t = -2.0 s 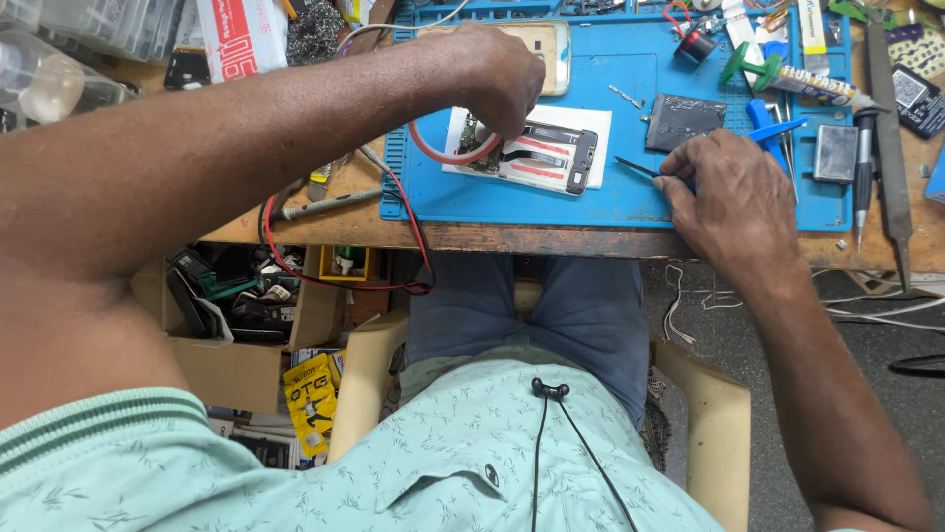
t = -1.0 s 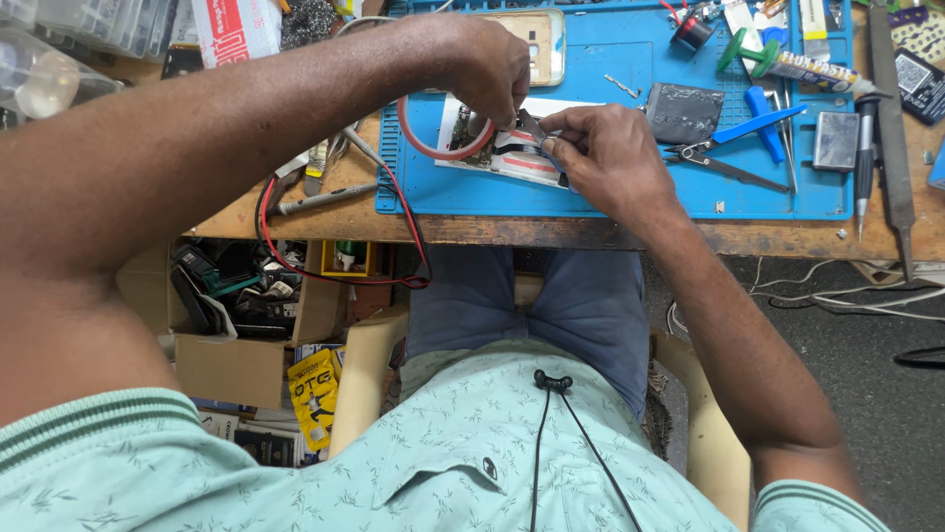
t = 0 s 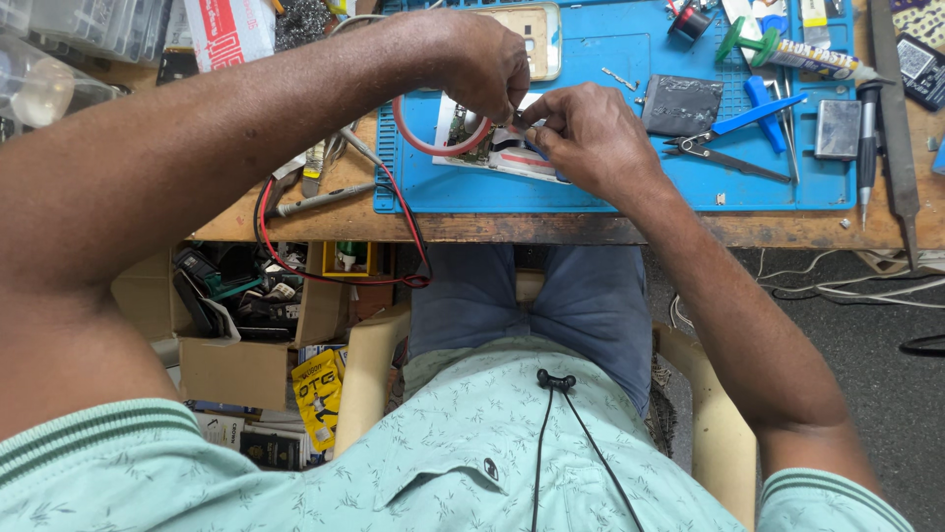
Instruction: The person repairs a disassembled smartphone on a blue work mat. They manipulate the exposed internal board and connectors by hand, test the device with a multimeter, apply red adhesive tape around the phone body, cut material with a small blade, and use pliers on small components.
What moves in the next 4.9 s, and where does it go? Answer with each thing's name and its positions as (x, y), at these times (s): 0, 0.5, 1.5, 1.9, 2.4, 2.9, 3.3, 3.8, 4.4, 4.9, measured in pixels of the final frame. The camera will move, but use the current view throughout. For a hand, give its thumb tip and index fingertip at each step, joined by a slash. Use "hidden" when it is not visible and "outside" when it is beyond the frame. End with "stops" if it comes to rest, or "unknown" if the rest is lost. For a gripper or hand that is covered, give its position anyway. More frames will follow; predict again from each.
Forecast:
red adhesive tape roll: (442, 112) (440, 111) (437, 111) (436, 111) (434, 113) (436, 113) (436, 113) (436, 112) (402, 95) (321, 214)
small blue-handled knife: (540, 143) (540, 142) (537, 139) (536, 139) (533, 142) (534, 144) (530, 146) (533, 148) (608, 123) (615, 136)
left hand: (495, 117)/(495, 112) (492, 116)/(495, 111) (490, 118)/(494, 112) (490, 119)/(493, 108) (493, 122)/(495, 110) (493, 122)/(491, 107) (492, 122)/(489, 108) (493, 122)/(492, 106) (474, 91)/(473, 83) (287, 158)/(305, 154)
right hand: (542, 136)/(527, 123) (536, 135)/(524, 120) (534, 130)/(520, 117) (534, 127)/(520, 114) (532, 131)/(520, 117) (536, 138)/(526, 123) (531, 137)/(520, 120) (525, 135)/(517, 117) (616, 137)/(610, 106) (529, 158)/(510, 128)

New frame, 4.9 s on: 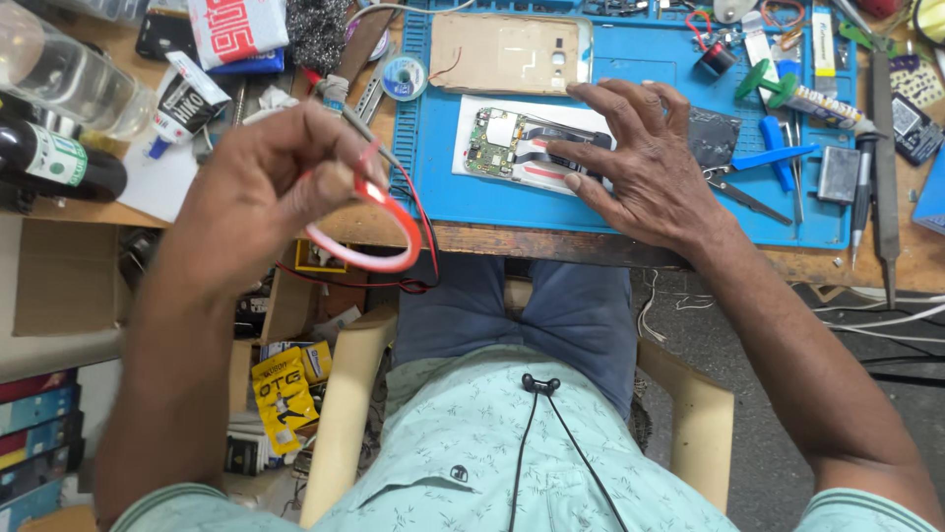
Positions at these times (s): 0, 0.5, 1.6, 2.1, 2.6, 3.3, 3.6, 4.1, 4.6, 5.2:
red adhesive tape roll: (362, 225) (458, 216) (481, 186) hidden hidden outside stops
left hand: (363, 172)/(370, 165) (419, 191)/(464, 190) (454, 189)/(451, 179) unknown
right hand: (570, 180)/(550, 148) (525, 162)/(515, 158) (507, 175)/(516, 179) (644, 142)/(658, 138) (681, 223)/(689, 198) (639, 154)/(655, 112) (567, 109)/(561, 95) (537, 113)/(526, 108) (545, 127)/(531, 116) (536, 109)/(530, 103)

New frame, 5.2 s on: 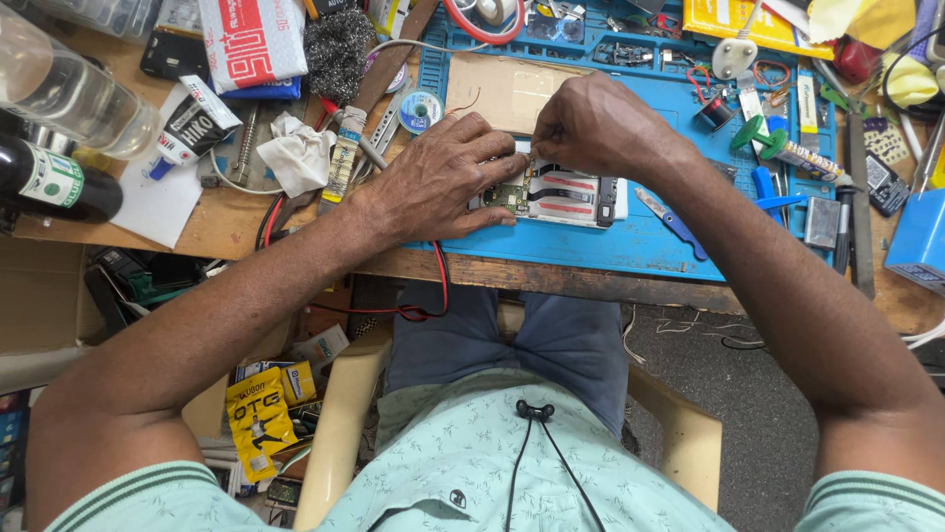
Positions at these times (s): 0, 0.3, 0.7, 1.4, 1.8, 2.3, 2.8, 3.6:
right hand: (549, 150)/(543, 144) (549, 148)/(543, 147) (547, 148)/(543, 142) (542, 144)/(543, 141) (543, 145)/(545, 143) (544, 148)/(545, 142) (552, 133)/(540, 132) (772, 229)/(770, 202)

